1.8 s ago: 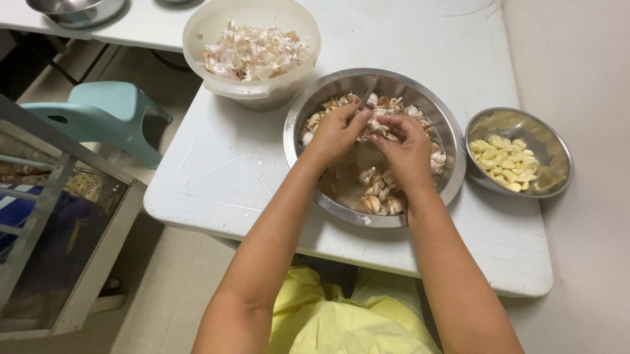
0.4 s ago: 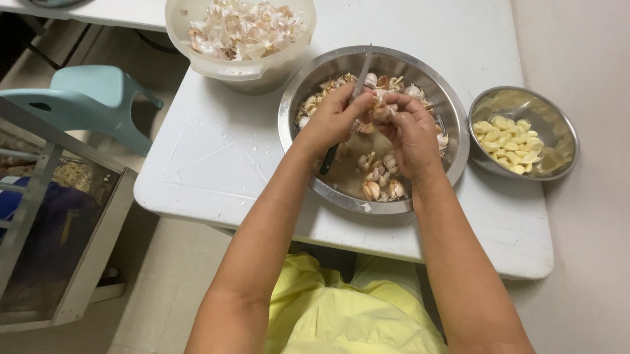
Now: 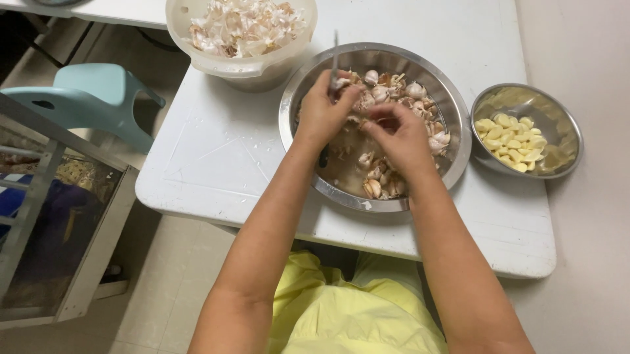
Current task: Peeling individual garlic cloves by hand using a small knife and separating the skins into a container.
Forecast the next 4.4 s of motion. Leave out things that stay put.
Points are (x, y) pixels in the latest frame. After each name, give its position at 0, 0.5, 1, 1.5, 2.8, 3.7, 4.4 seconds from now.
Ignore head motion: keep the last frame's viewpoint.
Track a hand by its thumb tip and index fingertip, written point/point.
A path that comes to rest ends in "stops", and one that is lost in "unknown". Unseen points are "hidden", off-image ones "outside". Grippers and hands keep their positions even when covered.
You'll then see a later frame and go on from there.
small black-handled knife: (333, 90) (339, 100) (367, 101) (369, 100) (383, 102) (376, 98) (376, 101)
garlic clove: (360, 121) (360, 129) (380, 105) (383, 107) (391, 106) (384, 105) (385, 105)
left hand: (364, 92)/(354, 79) (364, 113)/(357, 90) (368, 102)/(387, 82) (373, 102)/(387, 69) (391, 111)/(402, 80) (384, 107)/(389, 71) (383, 106)/(393, 77)
right hand: (362, 127)/(368, 109) (357, 139)/(357, 126) (388, 104)/(390, 93) (388, 105)/(389, 94) (395, 103)/(393, 100) (389, 106)/(394, 97) (389, 105)/(392, 98)

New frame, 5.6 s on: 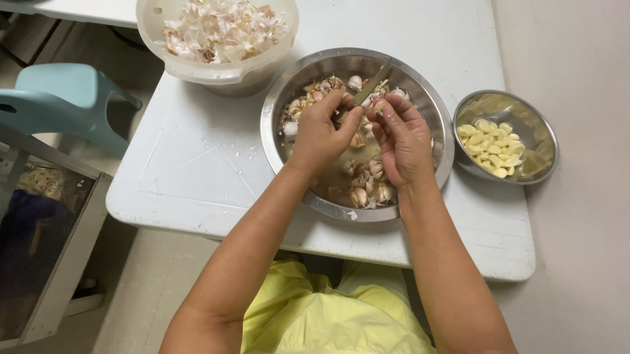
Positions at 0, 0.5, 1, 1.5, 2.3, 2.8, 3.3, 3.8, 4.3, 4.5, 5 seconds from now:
small black-handled knife: (349, 108) (341, 105) (335, 104) (333, 106) (336, 104) (336, 106) (339, 108) (343, 110) (342, 108) (342, 109) (330, 102)
garlic clove: (380, 106) (366, 114) (358, 119) (360, 121) (375, 119) (373, 115) (369, 116) (366, 118) (365, 116) (366, 114) (380, 107)
left hand: (362, 110)/(358, 110) (358, 112)/(361, 105) (353, 115)/(356, 104) (352, 118)/(355, 109) (352, 124)/(359, 113) (347, 118)/(358, 109) (363, 119)/(360, 113) (360, 118)/(360, 112) (361, 116)/(361, 112) (360, 117)/(361, 113) (351, 110)/(353, 102)
right hand: (386, 108)/(388, 99) (366, 117)/(374, 106) (353, 126)/(366, 113) (365, 123)/(364, 110) (379, 116)/(376, 109) (381, 116)/(378, 106) (375, 115)/(375, 107) (370, 116)/(372, 109) (367, 116)/(371, 106) (368, 115)/(370, 104) (389, 109)/(386, 99)

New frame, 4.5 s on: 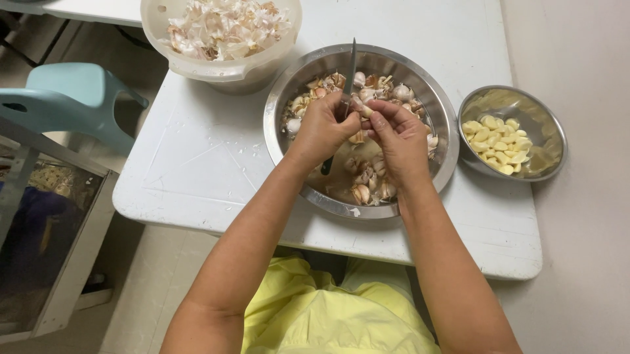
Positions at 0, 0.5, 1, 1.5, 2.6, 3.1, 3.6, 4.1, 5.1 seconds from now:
small black-handled knife: (344, 106) (332, 99) (325, 99) (243, 8) (339, 97) (298, 50) outside (348, 94) (348, 102)
garlic clove: (367, 111) (382, 104) hidden hidden hidden hidden hidden hidden hidden
garlic clove: hidden hidden hidden hidden hidden hidden (357, 123) (374, 93) (372, 97)
left hand: (361, 114)/(363, 110) (353, 106)/(354, 99) (346, 103)/(345, 97) (266, 7)/(252, 31) (342, 101)/(339, 113) outside/(211, 5) (252, 22)/(263, 15) (370, 105)/(369, 91) (372, 102)/(360, 105)
right hand: (370, 112)/(372, 101) (391, 105)/(388, 95) (461, 111)/(459, 97) (417, 111)/(427, 96) (367, 115)/(370, 96) (318, 157)/(320, 158) (360, 126)/(350, 123) (382, 90)/(378, 82) (375, 94)/(373, 83)

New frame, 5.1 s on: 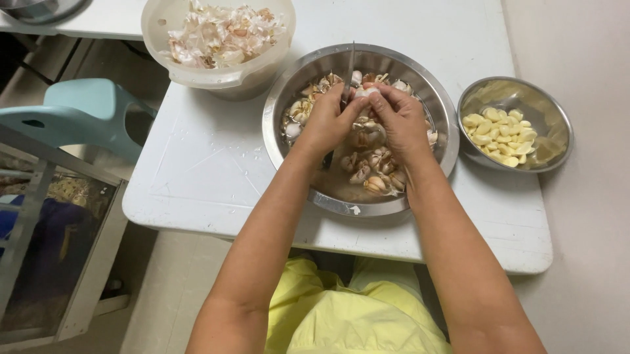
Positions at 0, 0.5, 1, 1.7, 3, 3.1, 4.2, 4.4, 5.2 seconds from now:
small black-handled knife: (344, 101) (343, 103) (367, 102) (369, 106) (353, 113) (354, 112) (374, 104) (376, 104) (360, 118)
garlic clove: (366, 94) (379, 94) (385, 97) (383, 101) (378, 94) (378, 95) (387, 95) (389, 95) (393, 90)
left hand: (367, 100)/(356, 104) (368, 105)/(349, 98) (372, 107)/(380, 80) (383, 110)/(389, 87) (361, 92)/(364, 86) (362, 92)/(363, 88) (380, 106)/(387, 82) (382, 105)/(390, 83) (365, 100)/(373, 84)
right hand: (369, 91)/(367, 81) (388, 90)/(384, 81) (386, 94)/(384, 83) (384, 96)/(383, 86) (389, 93)/(381, 83) (394, 88)/(382, 87) (383, 97)/(399, 72) (383, 100)/(402, 70) (397, 90)/(395, 75)

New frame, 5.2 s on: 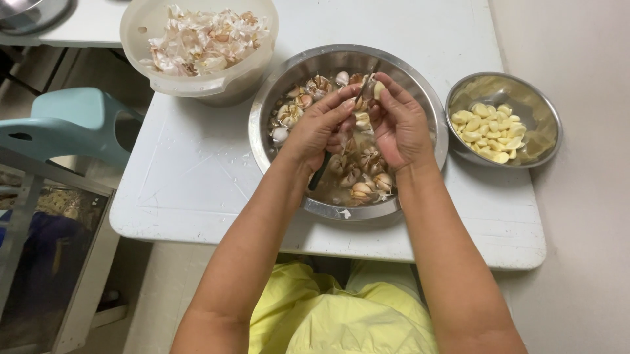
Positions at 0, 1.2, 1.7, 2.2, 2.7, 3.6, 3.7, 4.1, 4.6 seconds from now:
small black-handled knife: (346, 120) (346, 123) (352, 123) (351, 113) (363, 106) (367, 107) (366, 107) (363, 106) (330, 110)
garlic clove: (378, 90) (370, 95) (383, 90) (380, 91) (382, 93) (382, 90) (382, 90) (378, 90) (472, 85)
left hand: (350, 101)/(357, 85) (355, 104)/(361, 89) (357, 109)/(365, 91) (358, 104)/(367, 83) (366, 114)/(380, 88) (371, 114)/(383, 80) (371, 113)/(385, 80) (363, 110)/(376, 82) (331, 95)/(336, 72)
right hand: (382, 90)/(380, 75) (377, 87)/(376, 82) (393, 87)/(390, 85) (387, 88)/(385, 80) (387, 88)/(384, 78) (387, 89)/(388, 82) (386, 90)/(388, 86) (382, 90)/(385, 87) (471, 92)/(459, 75)

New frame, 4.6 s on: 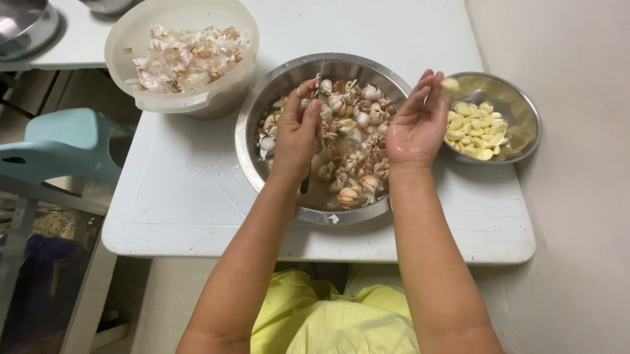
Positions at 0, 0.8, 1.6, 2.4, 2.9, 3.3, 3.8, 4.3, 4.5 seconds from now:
small black-handled knife: (313, 118) (198, 36) (178, 27) (180, 27) (207, 56) (191, 39) (168, 15) (152, 13) (147, 15)
small garlic bulb with loose skin: hidden hidden hidden (336, 138) (336, 139) (339, 117) (341, 107) (341, 106) (341, 111)
left hand: (313, 103)/(316, 80) (184, 43)/(186, 38) (168, 51)/(179, 37) (162, 38)/(182, 32) (180, 75)/(195, 83) (162, 47)/(195, 28) (160, 45)/(183, 41) (144, 50)/(177, 40) (156, 62)/(169, 42)
right hand: (449, 92)/(437, 76) (346, 150)/(335, 142) (356, 146)/(331, 128) (341, 128)/(334, 119) (330, 148)/(328, 133) (345, 117)/(337, 107) (353, 108)/(345, 92) (349, 109)/(344, 93) (347, 112)/(341, 101)

